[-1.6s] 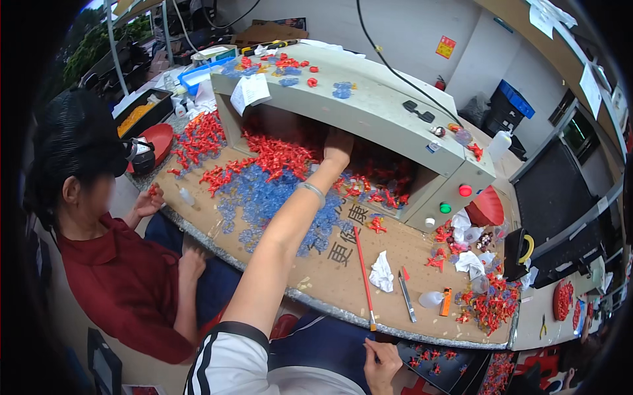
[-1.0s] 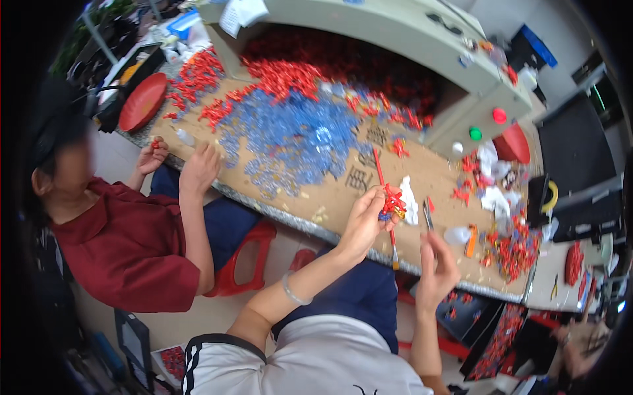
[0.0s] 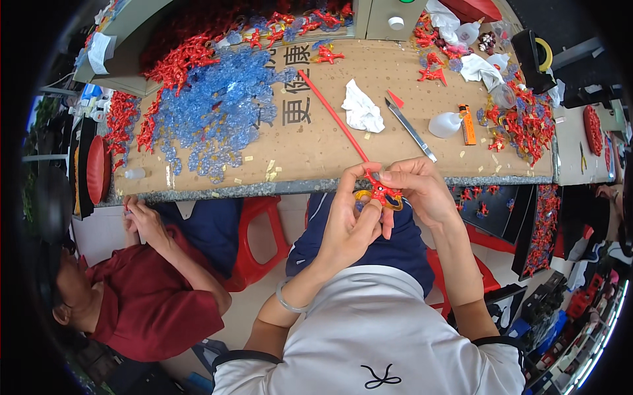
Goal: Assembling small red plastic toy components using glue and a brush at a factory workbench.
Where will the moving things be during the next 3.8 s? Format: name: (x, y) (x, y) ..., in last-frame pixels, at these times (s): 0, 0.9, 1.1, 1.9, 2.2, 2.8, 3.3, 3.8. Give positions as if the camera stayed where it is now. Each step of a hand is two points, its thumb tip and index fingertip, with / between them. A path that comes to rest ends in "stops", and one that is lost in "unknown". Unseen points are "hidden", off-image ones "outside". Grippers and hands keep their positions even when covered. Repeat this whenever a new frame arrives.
red toy figure with yellow ring and blue base: (379, 193) (384, 192) (382, 193) (372, 182) (364, 178) (360, 172) (361, 174) hidden
white plastic glue bottle: (445, 124) (445, 124) (445, 124) (446, 123) (450, 123) (422, 215) (413, 216) (411, 216)
left hand: (378, 201)/(377, 168) (376, 203)/(384, 163) (375, 204)/(391, 171) (367, 190)/(386, 162) (359, 189)/(376, 157) (357, 185)/(368, 150) (359, 182)/(371, 151) unknown
right hand: (383, 174)/(386, 190) (384, 173)/(389, 189) (386, 173)/(388, 190) (439, 128)/(471, 112) (436, 123)/(449, 111) (404, 220)/(430, 195) (400, 221)/(420, 195) (399, 220)/(419, 194)

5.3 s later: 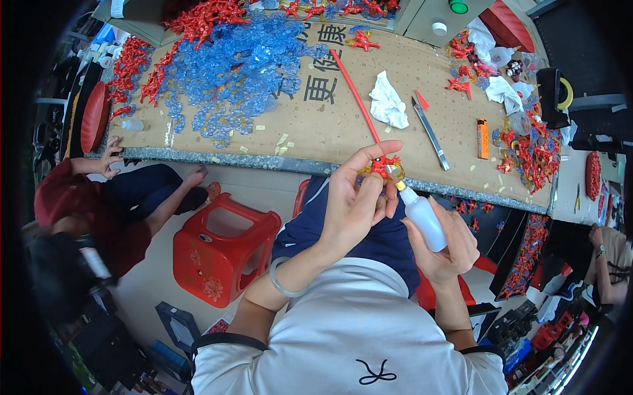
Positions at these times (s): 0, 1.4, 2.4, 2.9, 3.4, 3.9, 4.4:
red toy figure with yellow ring and blue base: (382, 166) (375, 163) (371, 161) (370, 163) (365, 182) (362, 199) (360, 215)
white plastic glue bottle: (423, 218) (421, 220) (475, 151) (468, 139) (469, 138) (468, 134) (467, 125)
left hand: (379, 175)/(396, 146) (375, 179)/(381, 143) (374, 173)/(374, 146) (369, 178)/(372, 144) (366, 191)/(365, 164) unknown
right hand: (409, 220)/(434, 198) (407, 221)/(434, 199) (471, 152)/(480, 138) (463, 139)/(471, 127) (460, 136)/(469, 126) (459, 132)/(469, 123) (458, 124)/(471, 115)

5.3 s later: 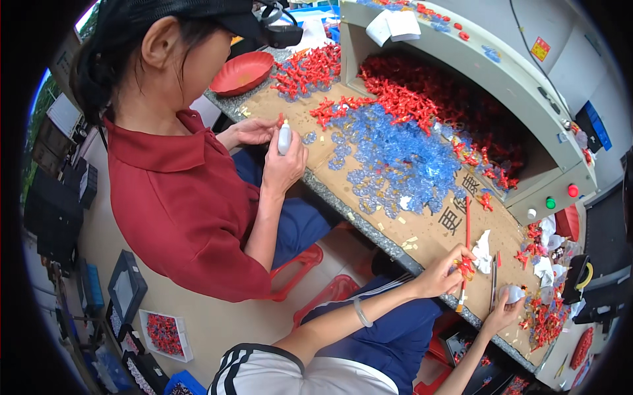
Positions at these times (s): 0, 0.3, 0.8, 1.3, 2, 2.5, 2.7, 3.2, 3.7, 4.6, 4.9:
red toy figure with yellow ring and blue base: (465, 267) (466, 269) (465, 270) (464, 271) (465, 271) (464, 270) (463, 270) (463, 270) (463, 266) (453, 260) (455, 262)
white plastic glue bottle: (513, 293) (514, 294) (511, 294) (509, 294) (512, 293) (510, 292) (511, 292) (510, 292) (510, 291) (484, 285) (474, 292)
left hand: (460, 273)/(473, 260) (458, 276)/(471, 262) (459, 276)/(472, 262) (457, 277)/(469, 264) (457, 276)/(470, 262) (459, 276)/(470, 260) (456, 277)/(469, 262) (457, 276)/(470, 260) (456, 274)/(468, 260) (451, 266)/(460, 250) (451, 268)/(462, 253)
right hand: (508, 291)/(519, 287) (508, 292)/(516, 287) (508, 292)/(516, 286) (505, 292)/(515, 288) (507, 292)/(516, 288) (506, 291)/(516, 287) (506, 292)/(516, 288) (506, 291)/(516, 287) (505, 292)/(513, 287) (478, 287)/(496, 274) (463, 291)/(485, 285)

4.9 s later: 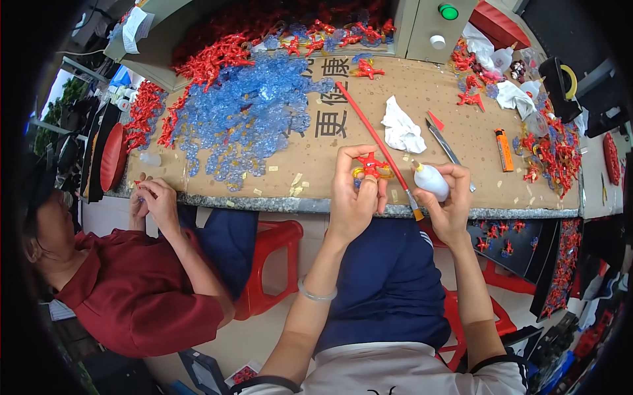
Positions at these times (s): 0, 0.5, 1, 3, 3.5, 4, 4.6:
white plastic glue bottle: (430, 182) (431, 193) (430, 194) (424, 195) (431, 195) (490, 146) (484, 143)
right hand: (415, 190)/(438, 165) (414, 198)/(434, 176) (416, 199)/(435, 177) (411, 198)/(426, 175) (420, 198)/(436, 174) (484, 146)/(495, 134) (481, 146)/(506, 130)

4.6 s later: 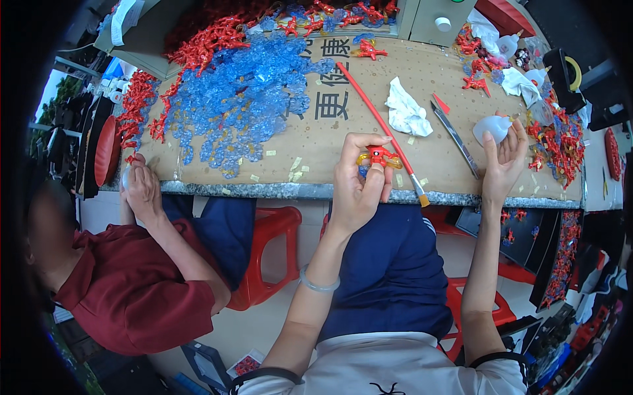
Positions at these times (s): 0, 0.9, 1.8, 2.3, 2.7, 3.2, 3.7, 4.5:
red toy figure with yellow ring and blue base: (378, 158) (393, 239) (378, 248) (376, 248) (365, 225) (351, 230) (352, 227) (358, 230)
long red-handled brush: (386, 129) (386, 129) (386, 129) (386, 129) (386, 129) (393, 138) (482, 249) (474, 253)
left hand: (377, 166)/(383, 141) (382, 242)/(401, 219) (370, 245)/(385, 227) (367, 246)/(378, 229) (367, 232)/(367, 208) (350, 237)/(352, 214) (355, 235)/(354, 211) (358, 239)/(360, 215)
right hand: (488, 133)/(513, 118) (414, 233)/(411, 216) (411, 244)/(406, 225) (409, 245)/(403, 233) (425, 179)/(426, 171) (412, 175)/(415, 167) (403, 245)/(412, 236) (403, 241)/(407, 239)

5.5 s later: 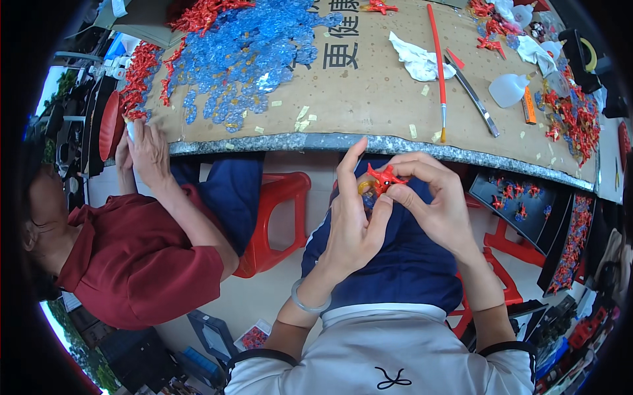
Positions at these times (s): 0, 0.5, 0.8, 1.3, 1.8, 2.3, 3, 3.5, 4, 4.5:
red toy figure with yellow ring and blue base: (381, 181) (392, 196) (397, 198) (398, 195) (396, 192) (396, 191) (396, 187) (402, 185) (400, 192) (400, 190)
left hand: (384, 200)/(360, 147) (377, 192)/(396, 163) (389, 212)/(399, 161) (394, 209)/(398, 161) (375, 184)/(402, 166) (372, 178)/(404, 167) (370, 182)/(398, 160) (393, 191)/(382, 157) (404, 209)/(402, 191) (402, 207)/(402, 191)
right hand: (392, 190)/(390, 169) (405, 191)/(399, 180) (412, 190)/(403, 181) (412, 189)/(401, 176) (413, 177)/(406, 170) (415, 176)/(405, 170) (419, 174)/(407, 167) (425, 182)/(413, 170) (412, 182)/(409, 176) (413, 181)/(408, 176)

